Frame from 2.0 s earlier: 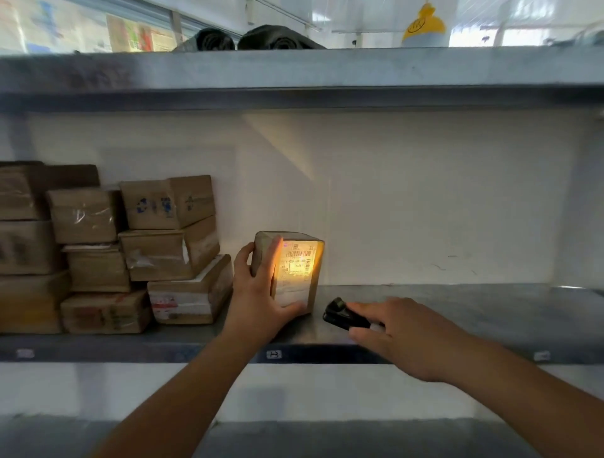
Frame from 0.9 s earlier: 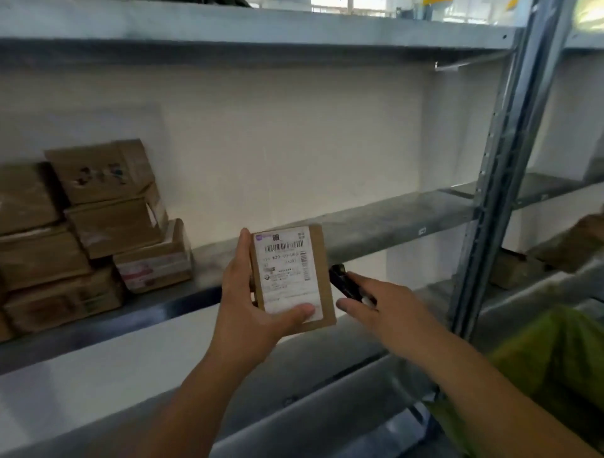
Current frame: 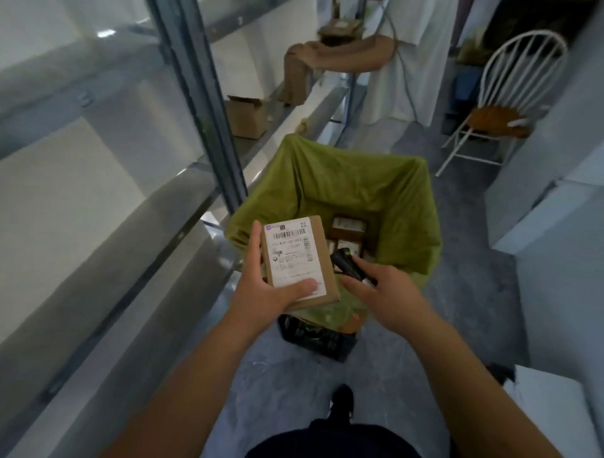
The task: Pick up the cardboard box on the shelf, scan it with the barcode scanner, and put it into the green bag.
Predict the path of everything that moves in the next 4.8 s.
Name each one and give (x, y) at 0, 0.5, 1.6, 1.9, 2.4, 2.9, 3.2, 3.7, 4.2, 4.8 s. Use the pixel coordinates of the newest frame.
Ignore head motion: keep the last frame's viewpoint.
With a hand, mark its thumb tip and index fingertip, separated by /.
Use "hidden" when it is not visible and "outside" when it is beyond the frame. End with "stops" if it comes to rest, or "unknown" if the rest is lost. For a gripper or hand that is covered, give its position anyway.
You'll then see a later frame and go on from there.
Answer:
black handheld barcode scanner: (348, 265) (384, 226) (370, 223) (370, 227) (370, 228) (367, 228) (361, 220) (312, 202) (142, 185) outside
cardboard box with purple-logo label: (298, 263) (336, 225) (337, 227) (340, 224) (351, 221) (351, 221) (351, 221) (351, 221) hidden hidden
left hand: (315, 290)/(257, 220) (356, 227)/(310, 194) (345, 220)/(320, 214) (348, 214)/(321, 219) (350, 222)/(351, 225) (343, 247)/(344, 238) (330, 236)/(333, 220) (288, 225)/(267, 201) (115, 267)/(43, 241) unknown
right hand: (342, 276)/(351, 252) (380, 226)/(388, 217) (364, 219)/(382, 224) (365, 223)/(383, 227) (365, 224)/(382, 228) (361, 225)/(380, 228) (355, 218)/(373, 217) (310, 204)/(315, 195) (143, 193)/(131, 171) unknown

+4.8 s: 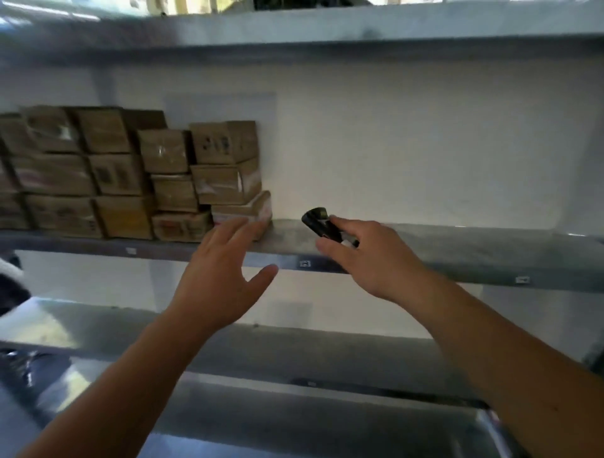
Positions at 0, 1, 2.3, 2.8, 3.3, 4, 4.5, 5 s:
black handheld barcode scanner: (323, 225) (252, 134) (410, 174) (429, 182) (427, 247) (465, 273) (494, 349) outside
cardboard box marked 0555: (225, 142) (238, 149) (364, 175) (364, 169) (347, 182) (378, 213) (422, 310) outside
left hand: (275, 267)/(260, 220) (223, 140)/(218, 108) (369, 196)/(350, 119) (389, 199)/(354, 116) (369, 214)/(349, 144) (400, 251)/(374, 175) (436, 359)/(417, 260) outside/(523, 441)
right hand: (318, 236)/(322, 211) (243, 138)/(260, 149) (405, 180)/(407, 172) (431, 184)/(424, 173) (431, 253)/(424, 237) (467, 286)/(453, 265) (486, 363)/(488, 333) outside

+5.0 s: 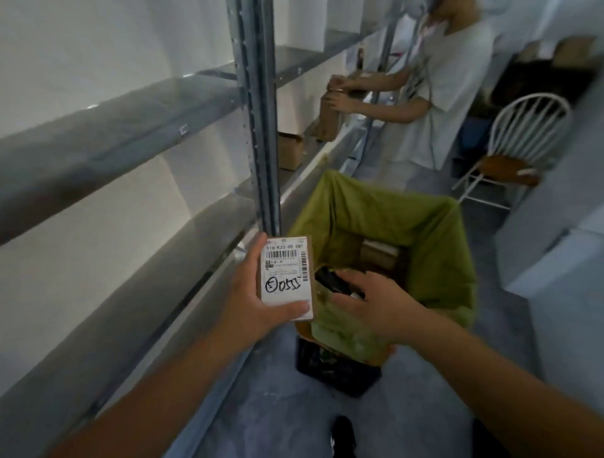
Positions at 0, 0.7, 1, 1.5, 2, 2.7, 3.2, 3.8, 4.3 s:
black handheld barcode scanner: (335, 281) (424, 267) (417, 259) (433, 276) (429, 277) (428, 277) (418, 268) (304, 258) outside
cardboard box marked 0555: (286, 277) (369, 253) (365, 255) (379, 274) (388, 277) (400, 275) (400, 275) (400, 275) hidden
left hand: (309, 308)/(268, 237) (382, 272)/(351, 231) (375, 271)/(349, 236) (389, 282)/(371, 259) (392, 290)/(380, 263) (383, 287)/(381, 263) (383, 280)/(366, 254) (281, 307)/(236, 274) outside
right hand: (329, 294)/(330, 278) (424, 269)/(428, 260) (417, 260)/(424, 254) (427, 274)/(442, 277) (425, 274)/(440, 278) (425, 275)/(439, 276) (418, 272)/(422, 264) (307, 269)/(299, 260) outside

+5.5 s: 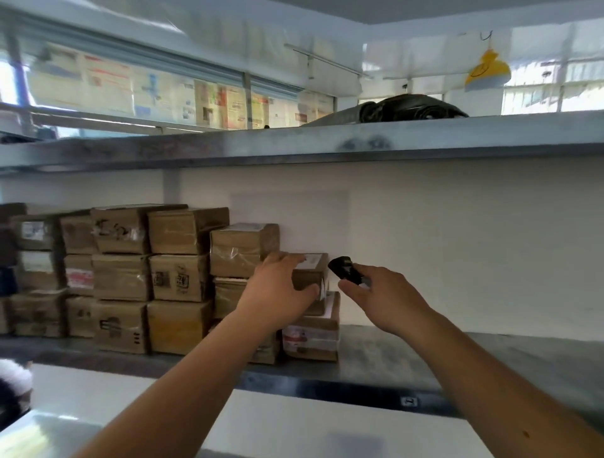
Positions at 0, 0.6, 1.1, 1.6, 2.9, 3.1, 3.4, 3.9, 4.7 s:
black handheld barcode scanner: (346, 271) (366, 276) (373, 276) (364, 335) outside outside outside hidden hidden
cardboard box with black-scribbled label: (307, 280) (323, 285) (328, 266) (298, 279) outside outside outside hidden hidden
left hand: (318, 284)/(303, 251) (327, 261)/(303, 246) (343, 287)/(299, 224) (322, 319)/(292, 240) outside/(284, 425) outside outside unknown
right hand: (341, 279)/(345, 265) (360, 280)/(359, 277) (370, 282)/(369, 269) (361, 346)/(353, 331) outside outside outside unknown

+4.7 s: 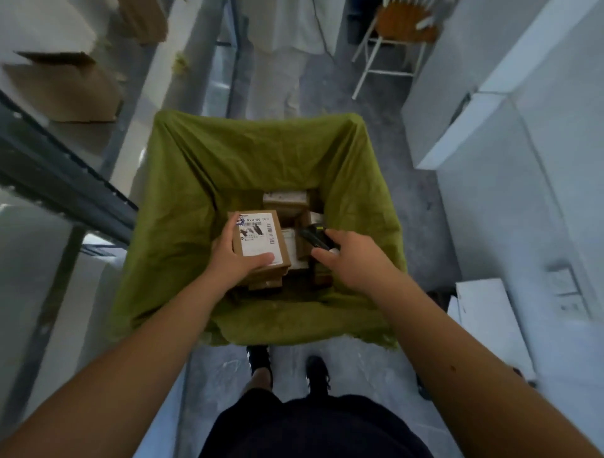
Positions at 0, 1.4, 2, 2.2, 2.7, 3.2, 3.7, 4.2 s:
black handheld barcode scanner: (319, 238) (335, 230) (257, 300) (184, 454) hidden hidden hidden hidden
cardboard box with black-scribbled label: (259, 242) (291, 232) stops
left hand: (273, 258)/(237, 211) (288, 254)/(272, 222) (232, 382)/(178, 374) outside unknown
right hand: (315, 246)/(328, 226) (333, 235)/(344, 221) (260, 316)/(247, 283) outside/(174, 434) unknown

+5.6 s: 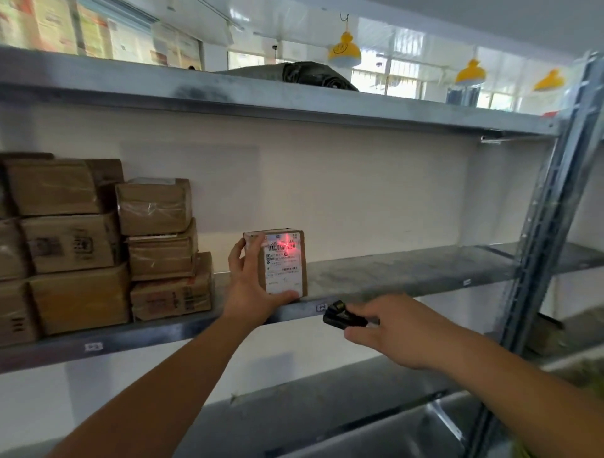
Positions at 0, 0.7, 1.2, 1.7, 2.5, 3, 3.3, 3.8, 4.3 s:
black handheld barcode scanner: (343, 316) (380, 343) (498, 438) outside outside outside outside outside outside
cardboard box with pink-and-white tape: (278, 263) (302, 276) (440, 396) outside outside outside outside outside outside
left hand: (300, 297)/(262, 233) (327, 316)/(276, 240) outside/(422, 343) outside outside outside outside outside outside
right hand: (344, 328)/(340, 308) (379, 357)/(381, 325) (493, 450)/(493, 426) outside outside outside outside outside outside

